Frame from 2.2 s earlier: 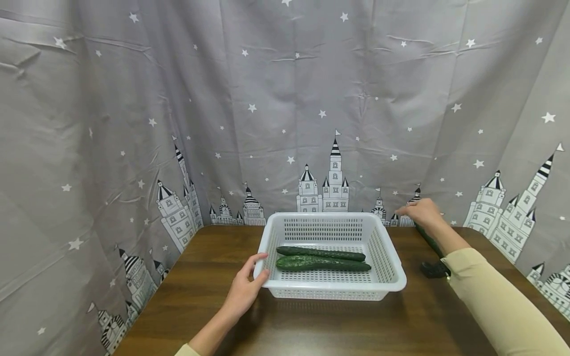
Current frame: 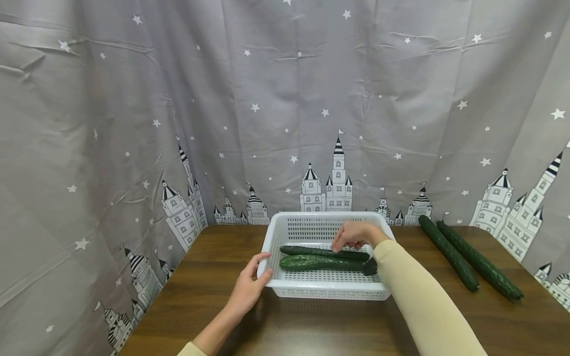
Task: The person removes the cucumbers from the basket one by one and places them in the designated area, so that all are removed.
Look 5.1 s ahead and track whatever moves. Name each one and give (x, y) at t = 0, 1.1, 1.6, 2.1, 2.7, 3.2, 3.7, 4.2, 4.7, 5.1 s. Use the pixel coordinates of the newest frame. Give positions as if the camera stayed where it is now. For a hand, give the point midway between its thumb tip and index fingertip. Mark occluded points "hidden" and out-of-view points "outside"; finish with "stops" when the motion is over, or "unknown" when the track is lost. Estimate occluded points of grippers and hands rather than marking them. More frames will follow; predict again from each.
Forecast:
dark green cucumber: (324, 252) (326, 252) (328, 248) (328, 249) (328, 249) (327, 249) (327, 248) (328, 248) (331, 243) (332, 232)
right hand: (322, 249) (324, 252) (324, 246) (325, 249) (325, 249) (325, 249) (325, 249) (325, 248) (327, 242) (328, 231)

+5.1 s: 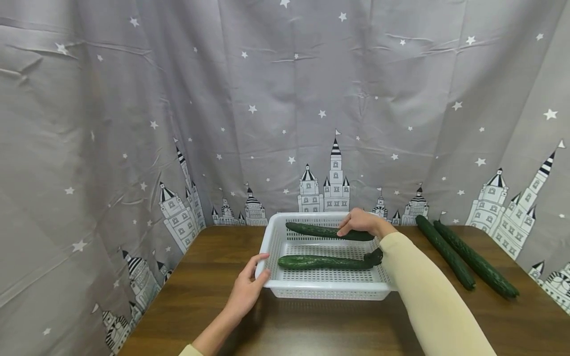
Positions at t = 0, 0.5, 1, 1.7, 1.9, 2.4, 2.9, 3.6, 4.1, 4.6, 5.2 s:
dark green cucumber: (330, 232) (337, 221) (349, 212) (377, 210) (385, 211) (403, 220) (415, 233) (422, 242) (423, 245) stops
right hand: (326, 232) (334, 221) (346, 213) (371, 211) (378, 212) (393, 219) (407, 234) (418, 239) (420, 245) (422, 247) (423, 249)

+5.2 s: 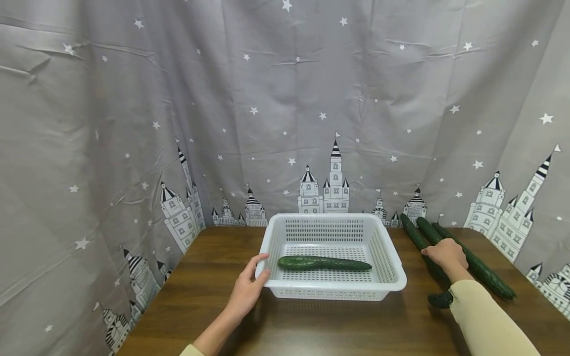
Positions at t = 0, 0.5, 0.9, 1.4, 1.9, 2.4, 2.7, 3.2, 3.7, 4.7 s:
right hand: (422, 250) (422, 250) (419, 246) (410, 236) (399, 229) (386, 221) (375, 215) (356, 212) (340, 219) (319, 244)

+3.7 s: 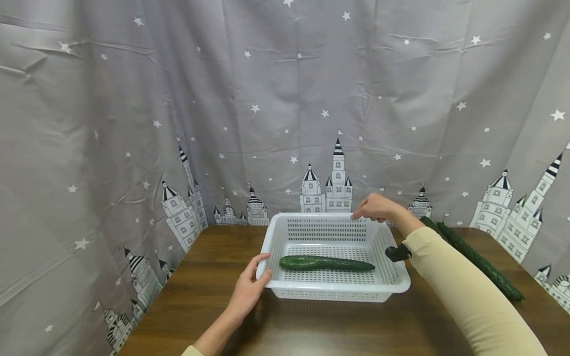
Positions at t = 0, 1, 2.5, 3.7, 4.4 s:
right hand: (342, 218) (321, 244) (320, 260) (323, 253) (321, 252)

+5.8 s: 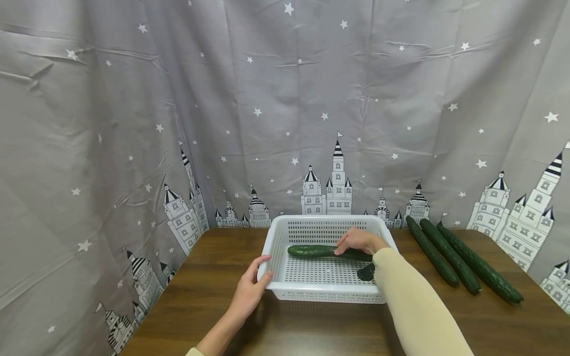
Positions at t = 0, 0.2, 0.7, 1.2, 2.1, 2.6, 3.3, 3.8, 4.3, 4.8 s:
glossy green cucumber with a thick end: (332, 251) (334, 248) (337, 241) (339, 232) (358, 217) (374, 216) (393, 218) (404, 223) (412, 233) (414, 240)
right hand: (324, 250) (325, 247) (328, 239) (329, 230) (347, 216) (361, 214) (378, 215) (390, 221) (399, 230) (401, 240)

